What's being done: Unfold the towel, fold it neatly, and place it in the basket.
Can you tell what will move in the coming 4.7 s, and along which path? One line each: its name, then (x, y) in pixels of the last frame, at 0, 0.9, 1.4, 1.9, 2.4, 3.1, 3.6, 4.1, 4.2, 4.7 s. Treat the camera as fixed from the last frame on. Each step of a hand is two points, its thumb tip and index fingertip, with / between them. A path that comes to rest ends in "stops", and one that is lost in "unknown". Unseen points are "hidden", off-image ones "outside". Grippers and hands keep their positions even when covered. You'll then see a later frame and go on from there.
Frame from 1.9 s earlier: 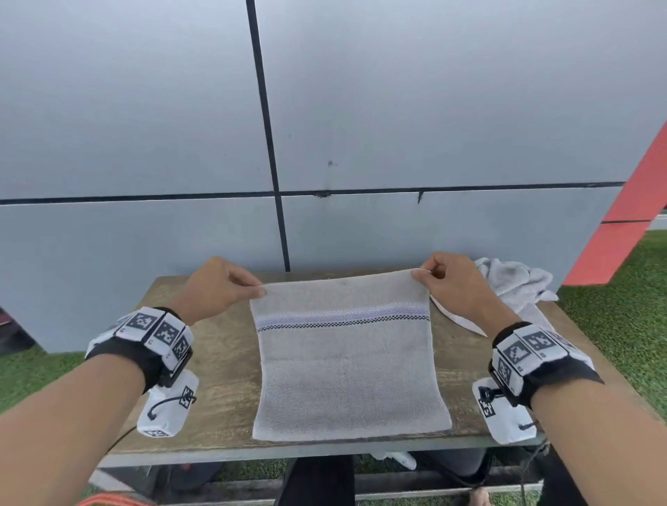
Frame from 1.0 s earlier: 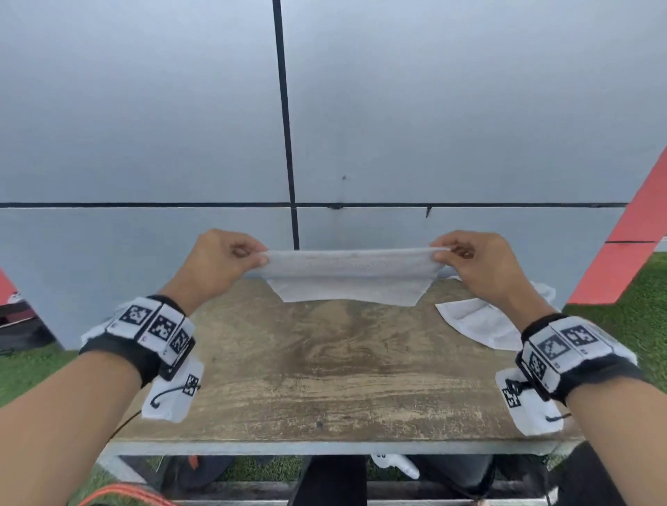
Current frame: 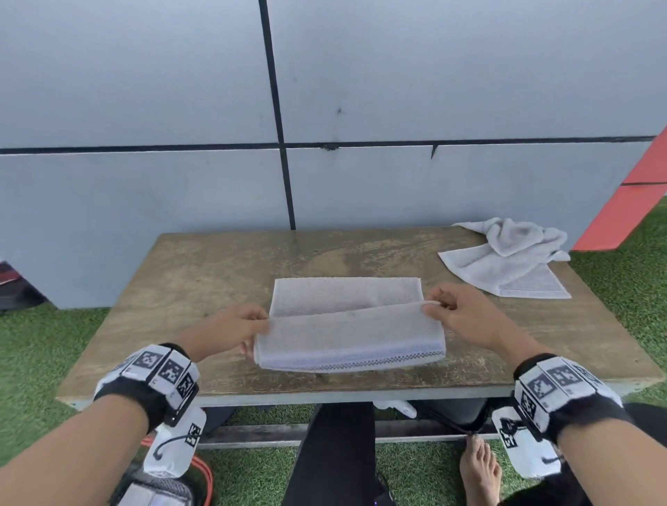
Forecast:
grey towel with checkered stripe: (349, 324) (350, 312) (351, 315) (346, 276) (346, 321) (346, 319) (347, 317) (347, 317) (347, 317) (350, 323)
left hand: (270, 326)/(268, 335) (286, 279)/(281, 282) (285, 281)/(284, 285) (267, 290)/(270, 278) (272, 330)/(254, 345) (301, 312)/(291, 297) (341, 316)/(335, 288) (317, 308)/(307, 282) (315, 308)/(303, 283) (313, 318)/(295, 291)
right hand: (424, 308)/(429, 312) (407, 278)/(413, 284) (413, 280)/(416, 285) (429, 294)/(428, 286) (425, 339)/(433, 347) (402, 324)/(406, 298) (353, 318)/(359, 291) (385, 311)/(393, 288) (394, 311)/(402, 289) (409, 325)/(416, 301)

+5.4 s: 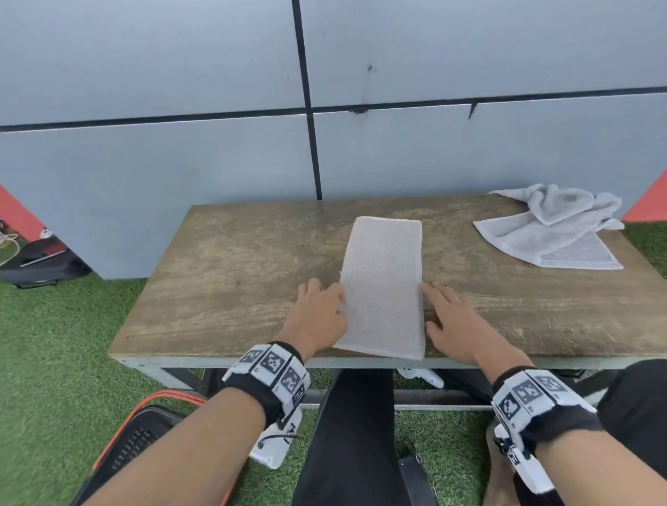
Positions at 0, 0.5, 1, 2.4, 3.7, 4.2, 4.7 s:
grey towel with checkered stripe: (382, 286) (382, 286) (380, 289) (377, 304) (380, 312) (273, 305) (52, 377)
left hand: (337, 309)/(343, 306) (329, 354)/(357, 295) (353, 305)/(357, 309) (350, 271)/(338, 275) (361, 313)/(351, 314) (249, 309)/(233, 299) (20, 384)/(8, 373)
right hand: (429, 320)/(421, 281) (409, 355)/(393, 315) (395, 331)/(387, 311) (404, 287)/(421, 294) (381, 315)/(407, 319) (295, 312)/(306, 298) (90, 375)/(113, 356)

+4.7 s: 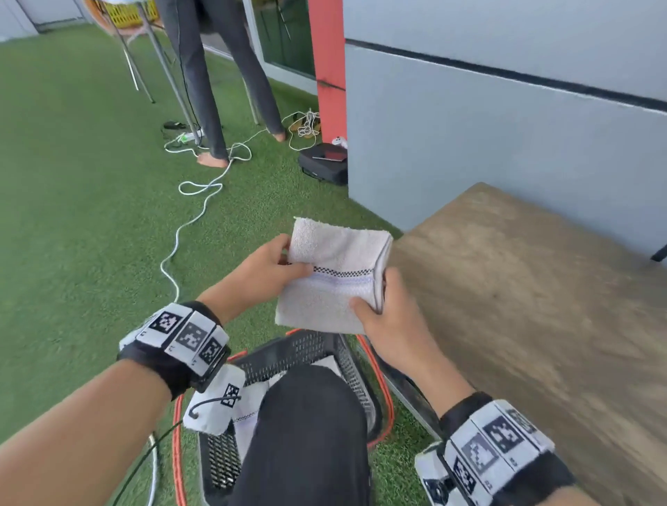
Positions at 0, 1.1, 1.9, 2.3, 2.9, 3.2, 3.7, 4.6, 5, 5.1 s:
grey towel with checkered stripe: (333, 276) (307, 381) hidden hidden hidden hidden hidden hidden hidden hidden
left hand: (315, 265)/(312, 250) (296, 388)/(280, 386) (514, 271)/(498, 276) outside outside outside outside outside outside outside
right hand: (356, 297)/(377, 293) (332, 387)/(326, 370) (593, 432)/(587, 431) outside outside outside outside outside outside outside

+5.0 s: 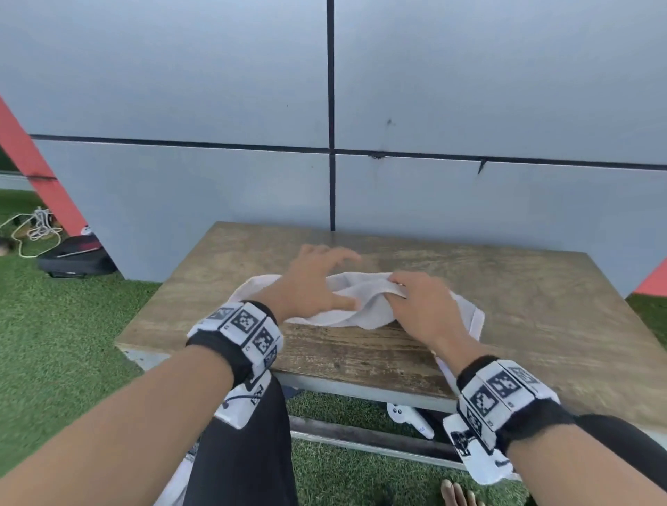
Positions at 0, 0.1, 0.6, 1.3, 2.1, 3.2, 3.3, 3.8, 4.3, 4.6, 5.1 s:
grey towel with checkered stripe: (365, 299) (362, 310) (364, 310) (367, 324) (356, 309) (342, 293) (341, 294) (347, 326) (336, 357) (385, 248) (404, 186)
left hand: (356, 298)/(356, 267) (373, 295)/(371, 297) (367, 290)/(371, 266) (399, 287)/(391, 289) (378, 251)/(380, 250) (294, 236)/(287, 243) (288, 240)/(285, 245) (305, 274)/(300, 284) (321, 315)/(317, 321) (365, 215)/(355, 222) (347, 143)/(351, 140)
right hand: (389, 289)/(387, 301) (375, 284)/(384, 297) (404, 288)/(395, 292) (401, 277)/(406, 286) (403, 287)/(414, 303) (450, 275)/(447, 282) (452, 268)/(448, 275) (403, 273)/(401, 288) (335, 326)/(354, 339) (384, 226)/(388, 236) (482, 142)/(480, 151)

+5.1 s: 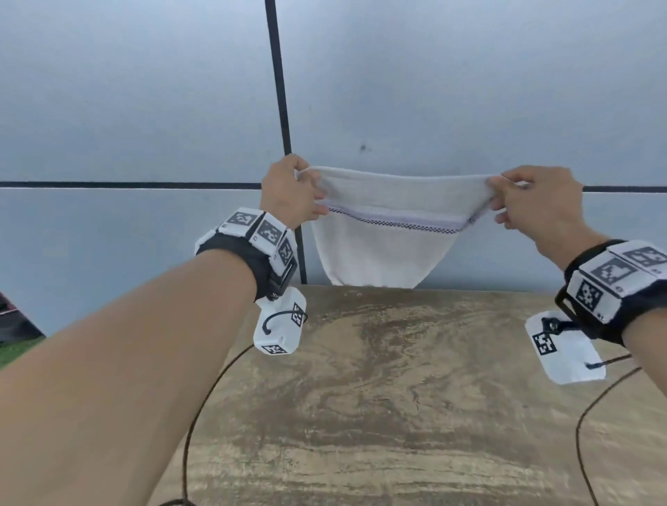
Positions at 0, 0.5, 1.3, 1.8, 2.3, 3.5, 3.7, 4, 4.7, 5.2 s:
grey towel with checkered stripe: (388, 224) (384, 237) (384, 335) (397, 459) (401, 455) (378, 369) (379, 370) (382, 370) (392, 396) (392, 418)
left hand: (307, 181)/(311, 176) (302, 194)/(295, 204) (265, 324)/(258, 337) (256, 435)/(255, 453) (276, 364)/(278, 380) (321, 292)/(312, 295) (324, 297)/(312, 299) (315, 292)/(309, 293) (261, 304)/(260, 314) (250, 325)/(247, 332)
right hand: (492, 174)/(490, 186) (481, 196)/(480, 205) (525, 343)/(532, 362) (569, 500)/outside (540, 391)/(536, 408) (436, 301)/(441, 301) (433, 302)/(441, 305) (448, 288)/(451, 299) (539, 321)/(549, 325) (555, 358)/(580, 359)

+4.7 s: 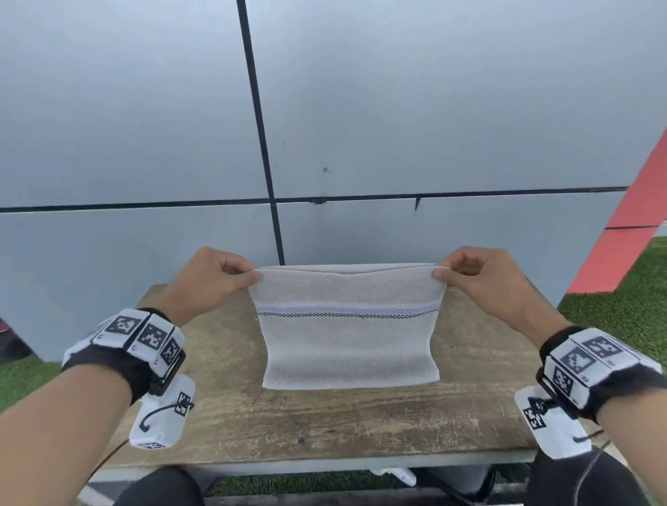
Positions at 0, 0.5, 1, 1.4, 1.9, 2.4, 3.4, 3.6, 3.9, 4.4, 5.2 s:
grey towel with checkered stripe: (349, 326) (349, 335) (358, 336) (362, 335) (366, 316) (359, 290) (356, 402) (357, 402) (358, 408) (353, 303) (354, 380)
left hand: (261, 275)/(261, 282) (256, 286)/(254, 290) (273, 283)/(269, 286) (273, 285)/(268, 285) (268, 252)/(271, 242) (258, 273)/(260, 268) (275, 361)/(279, 366) (278, 364)/(280, 366) (276, 369)/(274, 374) (265, 301)/(266, 298) (268, 403)/(248, 409)
right hand: (434, 271)/(440, 274) (441, 290)/(455, 290) (462, 293)/(475, 294) (467, 281)/(480, 284) (460, 240)/(454, 236) (465, 266)/(468, 268) (423, 357)/(425, 360) (419, 358)/(421, 358) (423, 361)/(427, 366) (443, 295)/(443, 292) (443, 393)/(461, 405)

